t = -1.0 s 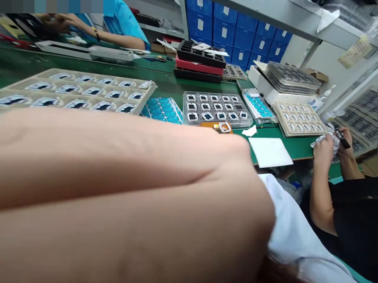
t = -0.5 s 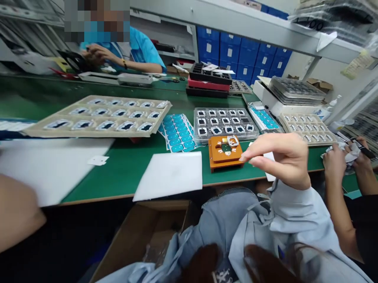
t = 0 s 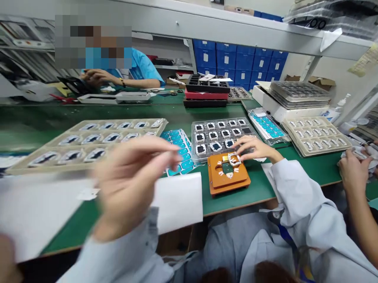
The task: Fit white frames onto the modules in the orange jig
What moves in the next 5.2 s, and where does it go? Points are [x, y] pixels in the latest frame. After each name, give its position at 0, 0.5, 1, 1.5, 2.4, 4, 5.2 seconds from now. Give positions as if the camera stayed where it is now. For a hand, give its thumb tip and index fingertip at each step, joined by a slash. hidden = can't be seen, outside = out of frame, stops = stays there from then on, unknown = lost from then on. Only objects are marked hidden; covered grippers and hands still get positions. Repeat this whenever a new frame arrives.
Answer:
white plastic frame: [234, 159] [234, 160] [233, 158] [227, 166] [235, 157] hidden [247, 131]
white plastic frame: [237, 132] [237, 132] [237, 132] [237, 132] [237, 132] [240, 132] [234, 155]
teal adhesive film piece: [227, 167] [227, 167] [227, 167] [227, 167] [235, 158] hidden hidden
left hand: [173, 152]/[177, 150] [212, 160]/[216, 160] [215, 161]/[218, 160] [226, 173]/[224, 161] [194, 148]/[191, 140] [190, 167]/[186, 163] [219, 170]/[231, 170]
right hand: [240, 161]/[236, 157] [234, 169]/[231, 156] [235, 164]/[233, 160] [231, 173]/[227, 168] [237, 167]/[236, 151] [237, 138]/[235, 133] [237, 159]/[237, 155]

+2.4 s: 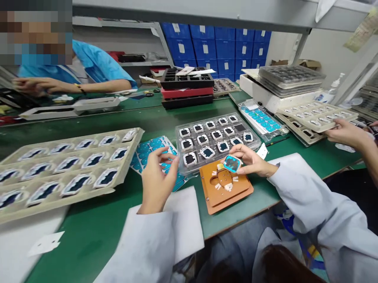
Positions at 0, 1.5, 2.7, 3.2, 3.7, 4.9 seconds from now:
white plastic frame: [232, 164] hidden [241, 128] stops
white plastic frame: [229, 130] [233, 130] [231, 161] [230, 161] [225, 173] [233, 165]
teal adhesive film piece: hidden hidden [227, 179] [227, 178] [225, 175] [234, 164]
left hand: [180, 158]/[176, 148] [180, 178]/[175, 175] [216, 181]/[229, 179] [223, 193]/[228, 182] [224, 184]/[217, 167] [174, 159]/[179, 157]
right hand: [237, 175]/[232, 155] [231, 136]/[228, 131] [235, 165]/[234, 158] [233, 170]/[232, 163] [230, 179]/[226, 175] [238, 170]/[230, 157]

